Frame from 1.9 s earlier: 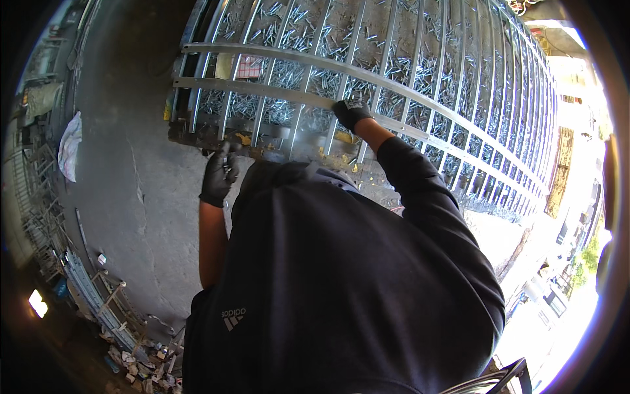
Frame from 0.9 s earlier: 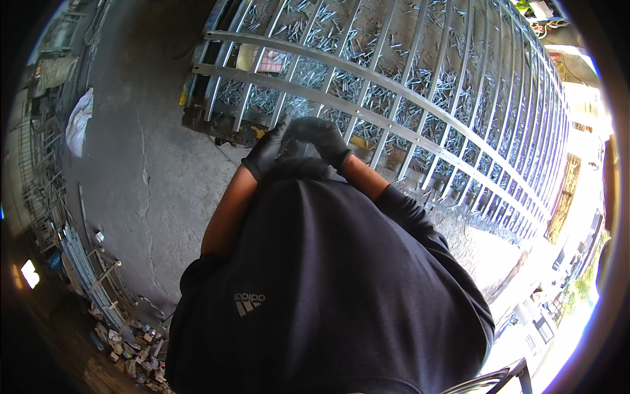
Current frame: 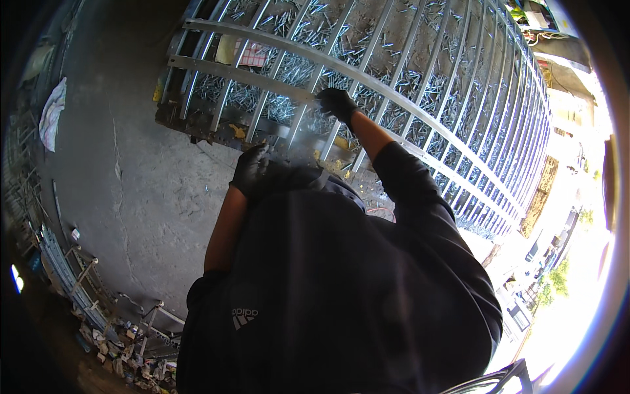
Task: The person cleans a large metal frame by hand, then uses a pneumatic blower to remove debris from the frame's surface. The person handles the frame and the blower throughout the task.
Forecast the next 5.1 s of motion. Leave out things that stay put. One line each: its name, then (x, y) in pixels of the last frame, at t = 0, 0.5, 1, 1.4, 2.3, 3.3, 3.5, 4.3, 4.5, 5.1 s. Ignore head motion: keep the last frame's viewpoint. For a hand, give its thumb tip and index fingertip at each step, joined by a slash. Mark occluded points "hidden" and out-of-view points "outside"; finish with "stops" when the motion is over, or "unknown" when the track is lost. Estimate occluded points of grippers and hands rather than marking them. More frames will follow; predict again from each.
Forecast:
left hand: (264, 146)/(269, 151) (255, 149)/(259, 156) (251, 150)/(258, 154) (242, 142)/(259, 150) (252, 137)/(246, 139) (262, 135)/(263, 134) (261, 135)/(263, 134) (204, 99)/(225, 112) (193, 99)/(217, 111) (194, 98)/(212, 107)
right hand: (317, 101)/(315, 100) (309, 93)/(311, 94) (299, 97)/(299, 94) (281, 111)/(281, 98) (284, 95)/(283, 91) (269, 84)/(268, 83) (273, 76)/(274, 76) (271, 85)/(279, 89) (267, 84)/(279, 80) (198, 113)/(205, 109)

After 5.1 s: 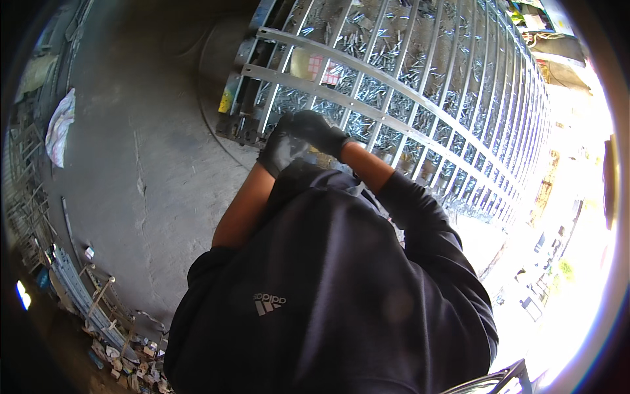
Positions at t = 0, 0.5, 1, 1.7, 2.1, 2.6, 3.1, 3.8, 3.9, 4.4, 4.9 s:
left hand: (286, 112)/(305, 123) (260, 130)/(269, 135) (267, 129)/(265, 139) (267, 127)/(264, 135) (253, 124)/(261, 129) (274, 107)/(304, 120) (300, 130)/(306, 137) (256, 137)/(266, 141) (253, 134)/(263, 136) (316, 68)/(326, 70) (322, 63)/(330, 69)
right hand: (293, 128)/(295, 123) (301, 99)/(304, 99) (288, 76)/(291, 76) (281, 79)/(282, 77) (273, 78)/(274, 73) (291, 127)/(291, 127) (311, 122)/(313, 126) (313, 96)/(317, 99) (312, 96)/(314, 97) (351, 157)/(351, 159) (382, 245)/(377, 246)

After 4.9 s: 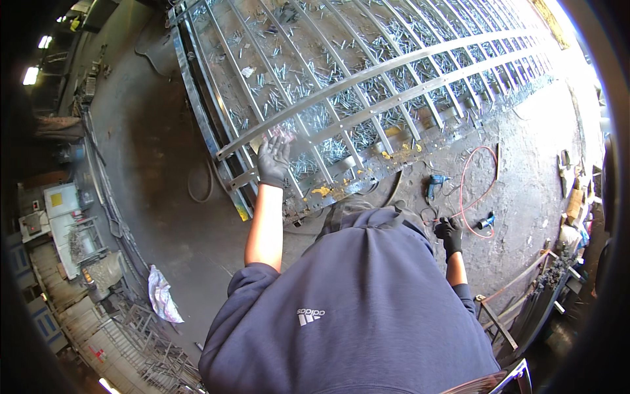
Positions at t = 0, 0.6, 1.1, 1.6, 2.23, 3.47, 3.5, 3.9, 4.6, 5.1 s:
blue corded electric drill: (435, 183) (435, 183) (435, 183) (435, 183) (443, 192) (516, 215) (515, 215) (518, 223) (522, 198) (493, 131)
left hand: (266, 139)/(276, 135) (346, 173)/(348, 163) (453, 136)/(452, 139) (446, 138)/(445, 134) (447, 148)/(453, 147) (403, 165)/(403, 170) (404, 162)/(403, 167) (391, 159)/(391, 168) (385, 178)/(387, 178) (355, 259)/(352, 254)
right hand: (444, 216)/(441, 221) (576, 299)/(575, 300) (526, 252)/(526, 246) (425, 194)/(433, 195) (439, 198)/(441, 199) (513, 228)/(518, 220) (512, 228)/(517, 222) (514, 234)/(516, 233) (519, 212)/(519, 208) (502, 155)/(492, 153)

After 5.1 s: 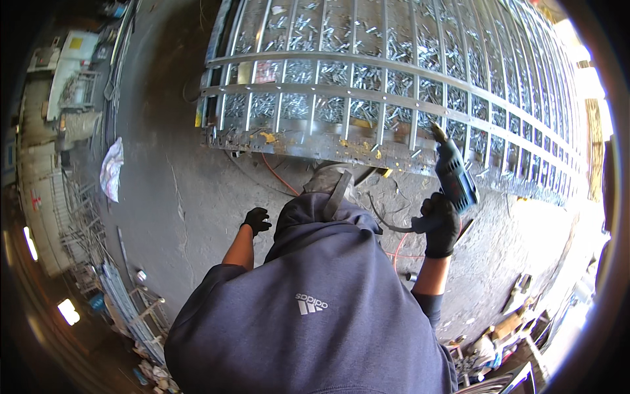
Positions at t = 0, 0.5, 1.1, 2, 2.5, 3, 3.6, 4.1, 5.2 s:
blue corded electric drill: (454, 178) (305, 42) (300, 42) (298, 43) (295, 42) (279, 40) (287, 42) (281, 40) (282, 38)
left hand: (267, 219)/(268, 213) (270, 214)/(268, 212) (248, 181)/(253, 180) (221, 129)/(228, 127) (215, 116)/(218, 112) (254, 14)/(266, 11) (280, 20)/(285, 23) (282, 26)/(285, 24) (281, 26)/(286, 28)
right hand: (446, 204)/(437, 197) (310, 48)/(312, 46) (303, 55)/(305, 51) (301, 63)/(301, 55) (299, 61)/(298, 53) (277, 46)/(279, 43) (289, 50)/(298, 44) (286, 46)/(292, 48) (287, 44)/(293, 48)

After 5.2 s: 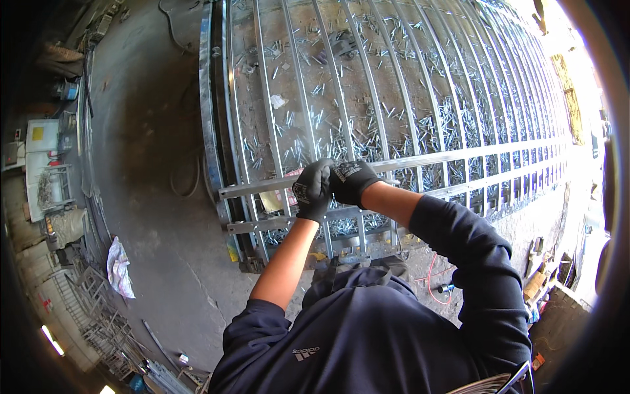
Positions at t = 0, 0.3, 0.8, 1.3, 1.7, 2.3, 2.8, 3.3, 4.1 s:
blue corded electric drill: (330, 179) (328, 176) (388, 204) (417, 283) (412, 288) (410, 298) (408, 300) (404, 312) (410, 315)
left hand: (327, 167)/(328, 162) (324, 165)/(325, 157) (302, 180)/(302, 174) (308, 178)/(309, 173) (316, 166)/(317, 154) (315, 167)/(309, 160) (315, 168)/(311, 171) (285, 111)/(281, 105) (283, 122)/(283, 120)
right hand: (332, 181)/(336, 179) (326, 179)/(334, 177) (397, 219)/(399, 195) (412, 297)/(416, 289) (409, 304)/(413, 295) (406, 311)/(413, 301) (405, 313)/(411, 305) (401, 323)/(406, 316) (409, 327)/(415, 318)

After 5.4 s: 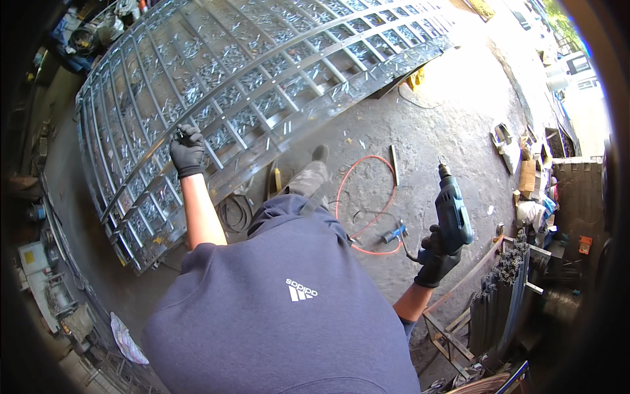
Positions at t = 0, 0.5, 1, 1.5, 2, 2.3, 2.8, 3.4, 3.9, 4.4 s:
blue corded electric drill: (452, 214) (466, 82) outside (310, 18) (307, 19) (306, 21) (302, 24) stops
left hand: (177, 131)/(178, 127) (212, 69)/(215, 60) (191, 144)/(182, 138) (308, 184)/(312, 173) (300, 160)/(292, 149) (289, 143)/(282, 131) (286, 38)/(283, 43) (300, 10)/(295, 18) (295, 14)/(289, 22) (294, 15)/(289, 22)
right hand: (440, 235)/(446, 226) (457, 97)/(457, 95) (381, 6)/(375, 1) (316, 18)/(314, 18) (308, 14)/(313, 21) (314, 23)/(313, 22) (309, 28)/(304, 29) (307, 24)/(306, 26) stops

